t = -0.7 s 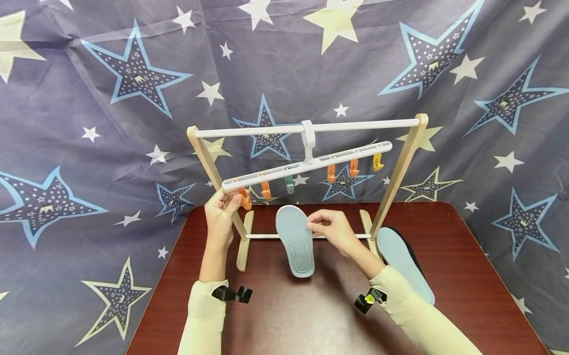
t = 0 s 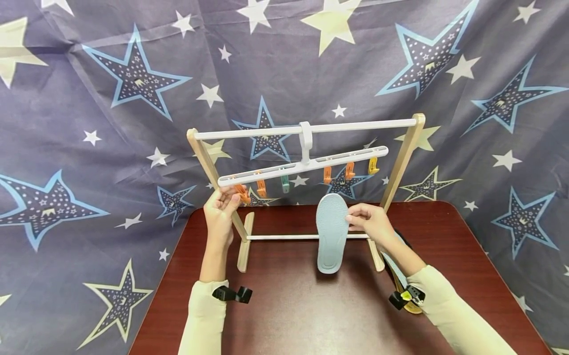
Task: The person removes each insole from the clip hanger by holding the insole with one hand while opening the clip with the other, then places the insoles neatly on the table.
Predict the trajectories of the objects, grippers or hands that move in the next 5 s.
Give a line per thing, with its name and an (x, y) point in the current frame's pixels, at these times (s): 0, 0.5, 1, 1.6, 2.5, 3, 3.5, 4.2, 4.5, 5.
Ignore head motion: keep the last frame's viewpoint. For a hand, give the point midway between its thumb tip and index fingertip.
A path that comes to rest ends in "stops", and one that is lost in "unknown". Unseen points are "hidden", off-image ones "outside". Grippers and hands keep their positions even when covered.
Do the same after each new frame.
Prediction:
light blue insole: (332, 233) (359, 233) (383, 241) (404, 256) (406, 259) (407, 260) (408, 263) (406, 266) stops
right hand: (338, 216) (365, 214) (385, 216) (398, 223) (399, 230) (401, 233) (401, 235) (398, 238) (397, 241) (397, 243)

